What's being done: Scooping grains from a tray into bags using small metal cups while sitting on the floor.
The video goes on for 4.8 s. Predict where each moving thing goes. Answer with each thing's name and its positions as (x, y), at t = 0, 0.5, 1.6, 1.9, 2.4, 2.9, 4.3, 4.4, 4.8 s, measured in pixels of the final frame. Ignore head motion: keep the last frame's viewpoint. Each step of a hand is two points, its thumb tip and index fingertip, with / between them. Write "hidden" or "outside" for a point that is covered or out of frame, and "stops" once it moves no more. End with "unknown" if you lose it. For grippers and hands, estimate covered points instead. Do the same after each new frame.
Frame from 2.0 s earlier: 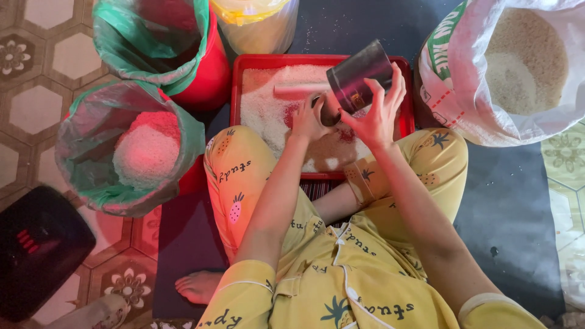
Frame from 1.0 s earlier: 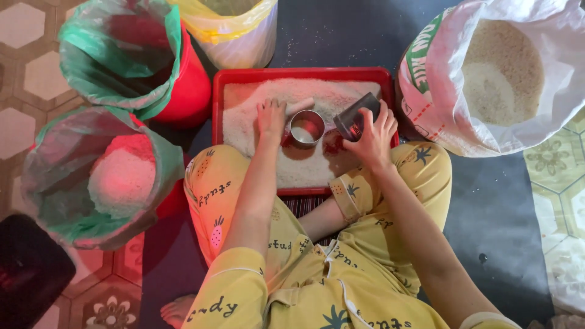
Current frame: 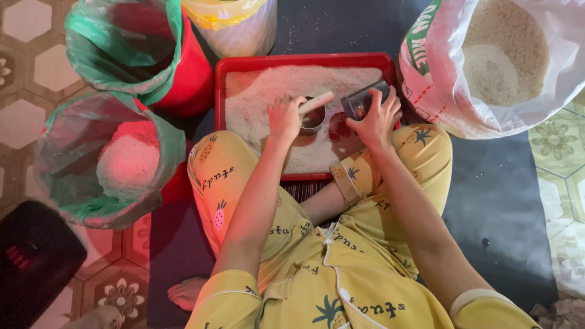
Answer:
small shiny metal cup: (311, 115) (311, 115) (310, 110) (310, 110) (291, 82) (54, 197) (56, 173) (61, 165) (236, 90)
white leveling stick: (311, 105) (319, 122) (311, 138) stops
left hand: (304, 114)/(305, 103) (315, 128)/(310, 115) (316, 129)/(308, 114) (324, 134)/(303, 89) (312, 92)/(274, 60) (87, 199)/outside (72, 196)/(44, 141) (83, 187)/(48, 128) (256, 114)/(228, 53)

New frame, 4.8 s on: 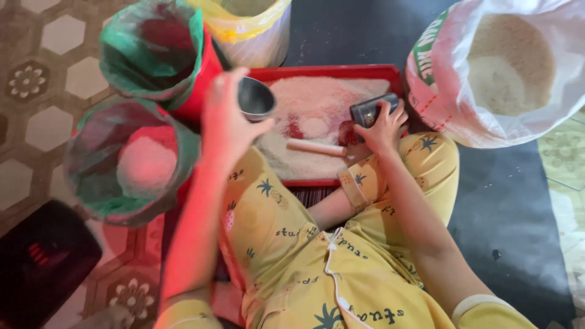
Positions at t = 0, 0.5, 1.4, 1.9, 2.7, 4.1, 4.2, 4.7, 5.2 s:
large dark metal can: (374, 111) (372, 103) (353, 106) (359, 100) (348, 97) (377, 111) stops
small shiny metal cup: (253, 99) (270, 100) (310, 114) (317, 113) (324, 124) (324, 124) (324, 124) (326, 120) (327, 115)
white leveling stick: (316, 148) (316, 148) (316, 148) (316, 148) (319, 154) (322, 116) (318, 102) (328, 149) (328, 149)
left hand: (270, 123)/(245, 68) (289, 105)/(269, 97) (307, 110)/(302, 105) (318, 126)/(323, 127) (295, 149)/(297, 144) (316, 129)/(309, 119) (314, 115)/(311, 102) (332, 140)/(323, 125) (340, 132)/(313, 99)
right hand: (353, 127)/(380, 106) (353, 126)/(378, 96) (347, 113)/(373, 101) (369, 99)/(384, 101) (336, 126)/(356, 97) (359, 131)/(388, 100) (359, 131)/(388, 98) stops

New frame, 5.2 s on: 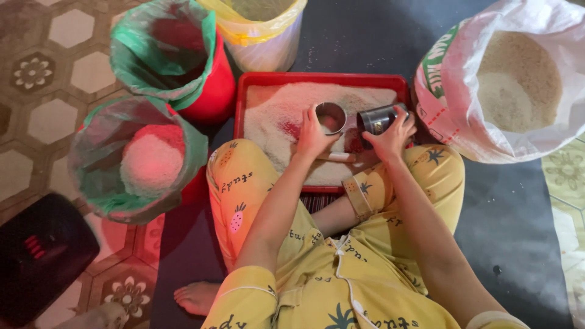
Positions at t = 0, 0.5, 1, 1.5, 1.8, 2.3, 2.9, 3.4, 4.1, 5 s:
large dark metal can: (382, 120) (379, 122) (378, 120) (376, 119) (380, 120) (378, 119) (379, 114) (380, 113) (378, 123) (368, 98)
small shiny metal cup: (329, 119) (129, 215) (115, 184) (116, 151) (150, 119) (323, 114) (303, 125) (303, 125) (306, 122) (289, 117)
white leveling stick: (335, 157) (335, 157) (335, 157) (335, 157) (335, 157) (335, 157) (336, 156) (327, 155) (269, 113) (269, 113)
left hand: (341, 137)/(317, 102) (156, 230)/(72, 223) (136, 208)/(87, 166) (127, 179)/(95, 133) (170, 134)/(130, 76) (337, 129)/(322, 107) (332, 160)/(331, 147) (324, 148)/(327, 147) (314, 134)/(310, 124) (303, 118)/(298, 116)
right hand: (364, 134)/(394, 108) (364, 130)/(392, 106) (364, 132)/(391, 103) (363, 132)/(389, 103) (366, 133)/(392, 105) (360, 136)/(388, 108) (360, 139)/(385, 109) (361, 139)/(387, 108) (360, 150)/(382, 118) (355, 129)/(364, 95)

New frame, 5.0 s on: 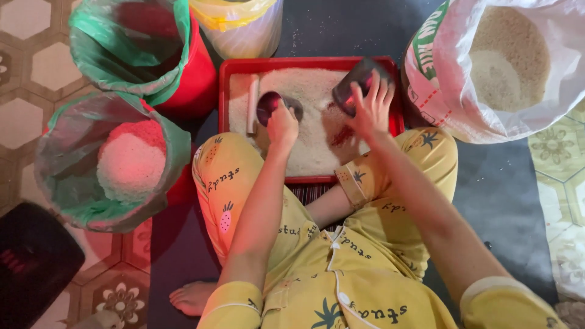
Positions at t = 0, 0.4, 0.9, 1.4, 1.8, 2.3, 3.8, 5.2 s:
large dark metal can: (360, 87) (328, 94) (347, 104) (359, 110) (362, 106) (358, 89) (365, 103) (371, 101)
small shiny metal cup: (277, 110) (273, 111) (294, 118) (307, 103) (315, 113) (315, 112) (308, 119) (220, 129)
white leveling stick: (252, 105) (252, 105) (252, 105) (252, 105) (252, 105) (252, 105) (313, 116) (277, 135)
left hand: (292, 111)/(286, 108) (290, 114)/(287, 110) (308, 122)/(307, 112) (306, 101)/(294, 96) (321, 126)/(327, 123) (319, 133)/(320, 122) (295, 121)/(298, 114) (249, 143)/(186, 108)
right hand: (348, 120)/(355, 84) (334, 127)/(325, 91) (331, 132)/(348, 101) (355, 116)/(383, 107) (357, 116)/(387, 104) (338, 121)/(364, 88) (355, 136)/(367, 99) (354, 128)/(375, 94)

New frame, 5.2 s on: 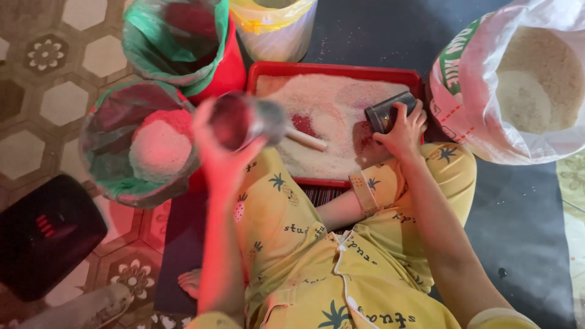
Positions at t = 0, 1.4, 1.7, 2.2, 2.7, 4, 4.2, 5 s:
small shiny metal cup: (245, 122) (100, 142) (50, 143) (61, 145) (56, 134) (267, 105) (348, 137) (304, 126)
left hand: (271, 137)/(217, 99) (120, 167)/(85, 108) (73, 164)/(29, 93) (75, 177)/(33, 115) (75, 165)/(38, 86) (280, 140)/(261, 69) (350, 162)/(350, 114) (317, 142)/(290, 113)

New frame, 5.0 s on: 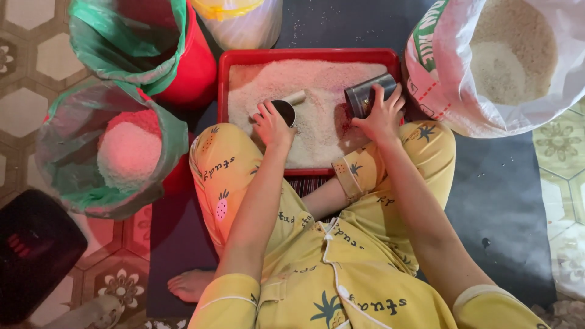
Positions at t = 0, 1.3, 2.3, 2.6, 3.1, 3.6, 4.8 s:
large dark metal can: (371, 95) (342, 121) (360, 95) (352, 77) (352, 70) (369, 95) (370, 96)
small shiny metal cup: (281, 114) (296, 121) (308, 104) (313, 103) stops
white leveling stick: (291, 100) (291, 100) (291, 100) (291, 100) (289, 101) (292, 106) (315, 144)
left hand: (295, 131)/(265, 101) (318, 123)/(311, 122) (316, 118)/(319, 116) (321, 119)/(326, 112) (276, 103)/(275, 97) (282, 104)/(281, 101) (325, 128)/(301, 90)
right hand: (352, 122)/(375, 89) (322, 144)/(346, 113) (347, 111)/(385, 89) (335, 112)/(361, 75) (346, 111)/(343, 80) (359, 128)/(370, 93) (355, 125)/(372, 91)

